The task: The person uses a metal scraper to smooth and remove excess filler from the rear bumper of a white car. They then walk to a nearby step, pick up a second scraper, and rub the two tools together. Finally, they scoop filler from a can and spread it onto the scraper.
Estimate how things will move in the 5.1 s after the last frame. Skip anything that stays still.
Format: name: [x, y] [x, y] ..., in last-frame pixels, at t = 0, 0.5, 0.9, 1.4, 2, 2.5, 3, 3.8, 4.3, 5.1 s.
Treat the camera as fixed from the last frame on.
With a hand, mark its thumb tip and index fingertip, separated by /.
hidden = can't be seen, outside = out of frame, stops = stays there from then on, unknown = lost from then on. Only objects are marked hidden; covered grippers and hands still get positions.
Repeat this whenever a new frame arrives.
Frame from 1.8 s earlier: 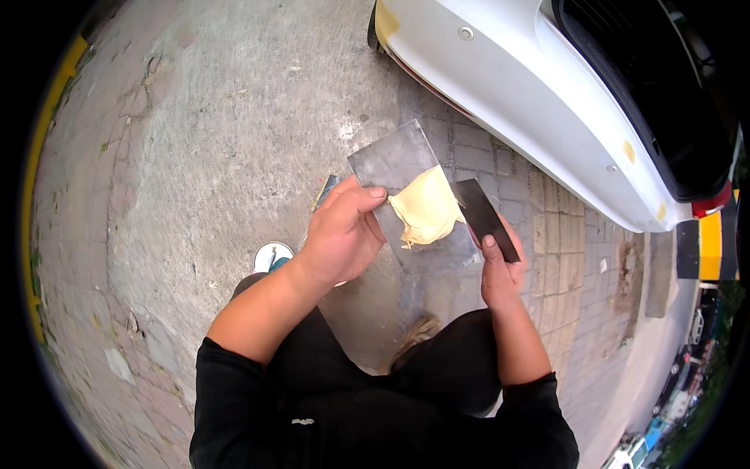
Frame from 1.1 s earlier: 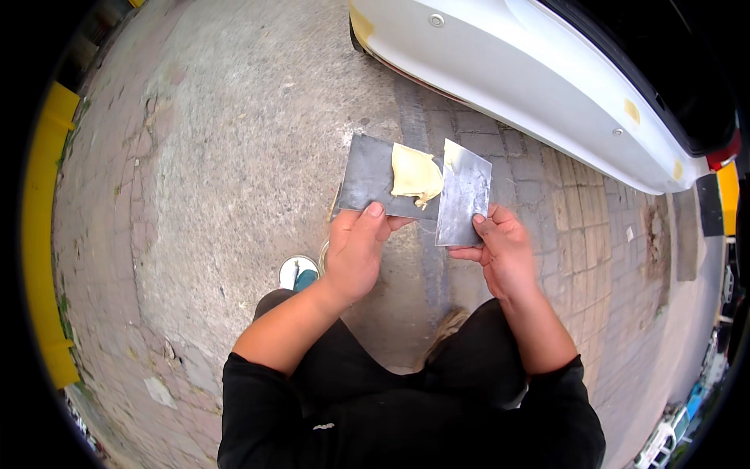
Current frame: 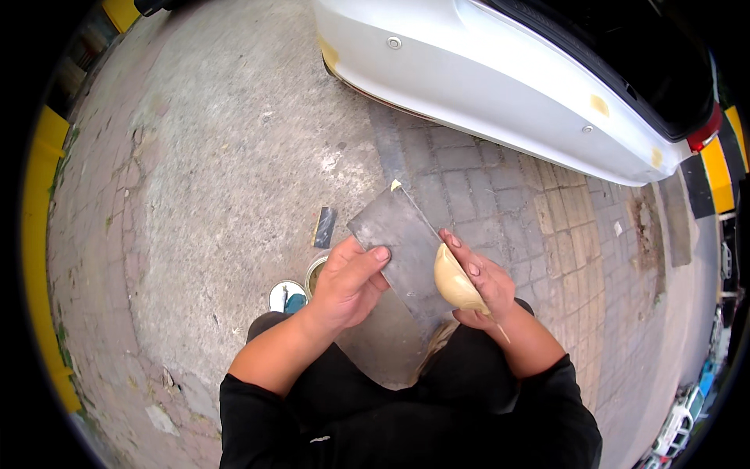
large grey metal scraper plate: [410, 253] [419, 283] [428, 263] [370, 215] [388, 256] [408, 266] [399, 271] [425, 289] [391, 231] [380, 221]
smaller shiny metal scraper: [466, 279] [452, 258] [460, 237] [470, 206] [439, 225] [441, 231] [448, 220] [500, 312] [494, 207] [432, 241]
left hand: [379, 250]/[402, 228] [379, 280]/[410, 250] [387, 256]/[414, 240] [347, 244]/[348, 203] [395, 284]/[383, 239] [409, 290]/[407, 244] [389, 279]/[401, 239] [390, 274]/[414, 248] [354, 240]/[373, 219] [359, 240]/[369, 226]
right hand: [451, 279]/[455, 264] [423, 268]/[420, 239] [415, 270]/[405, 252] [476, 230]/[468, 212] [440, 251]/[427, 237] [443, 253]/[427, 240] [457, 249]/[444, 227] [435, 280]/[425, 261] [484, 225]/[482, 211] [448, 256]/[437, 233]

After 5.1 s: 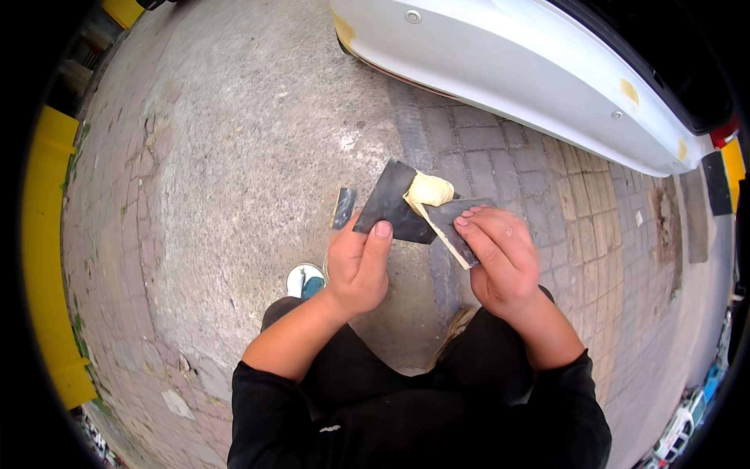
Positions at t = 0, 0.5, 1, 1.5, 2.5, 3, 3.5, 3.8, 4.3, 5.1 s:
large grey metal scraper plate: [403, 205] [402, 210] [284, 165] [286, 184] [294, 165] [376, 196] [429, 245] [416, 222] [442, 271] [454, 274]
smaller shiny metal scraper: [459, 229] [435, 230] [371, 244] [382, 275] [421, 217] [438, 198] [459, 193] [536, 169] [493, 305] [498, 261]
left hand: [381, 226]/[392, 211] [392, 229]/[395, 235] [250, 181]/[267, 181] [242, 182]/[261, 193] [253, 176]/[270, 174] [350, 222]/[371, 217] [417, 244]/[423, 236] [373, 218]/[391, 195] [411, 253]/[431, 222] [396, 243]/[434, 231]
right hand: [476, 244]/[465, 220] [464, 247]/[440, 223] [396, 258]/[376, 244] [380, 294]/[375, 284] [430, 214]/[418, 202] [447, 195]/[437, 183] [474, 189]/[464, 176] [532, 195]/[554, 158] [435, 288]/[435, 240] [435, 260]/[429, 234]

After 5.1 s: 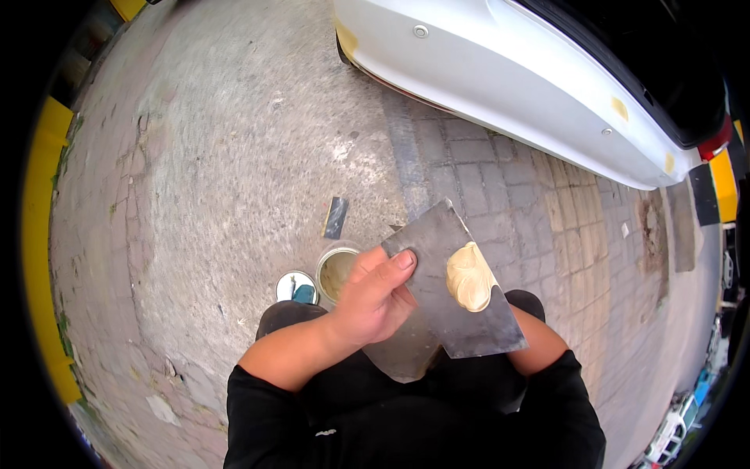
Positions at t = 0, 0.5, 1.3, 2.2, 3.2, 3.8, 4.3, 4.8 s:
large grey metal scraper plate: [454, 283] [455, 268] [453, 273] [464, 291] [453, 282] [465, 297] [453, 290] [425, 229]
smaller shiny metal scraper: [491, 271] [494, 244] [487, 240] [493, 243] [496, 264] [490, 256] [496, 269] [452, 194]
left hand: [398, 253]/[435, 242] [405, 244]/[435, 239] [405, 251]/[435, 238] [427, 268]/[447, 267] [421, 254]/[442, 257] [427, 277]/[450, 264] [415, 261]/[440, 254] [381, 225]/[409, 214]
right hand: [429, 270]/[424, 245] [431, 268]/[415, 247] [429, 264]/[411, 247] [472, 234]/[439, 228] [447, 239]/[429, 234] [468, 237]/[435, 240] [477, 243]/[446, 236] [467, 205]/[452, 208]

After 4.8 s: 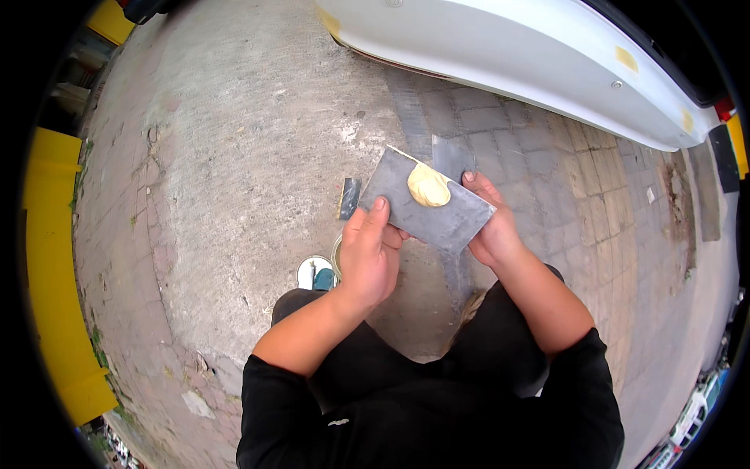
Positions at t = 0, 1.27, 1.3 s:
smaller shiny metal scraper: [454, 162] [474, 175] [471, 176]
left hand: [376, 200]/[405, 187] [343, 285]/[304, 258] [343, 284]/[304, 259]
right hand: [471, 173]/[456, 177] [483, 198]/[473, 183] [481, 198]/[471, 183]

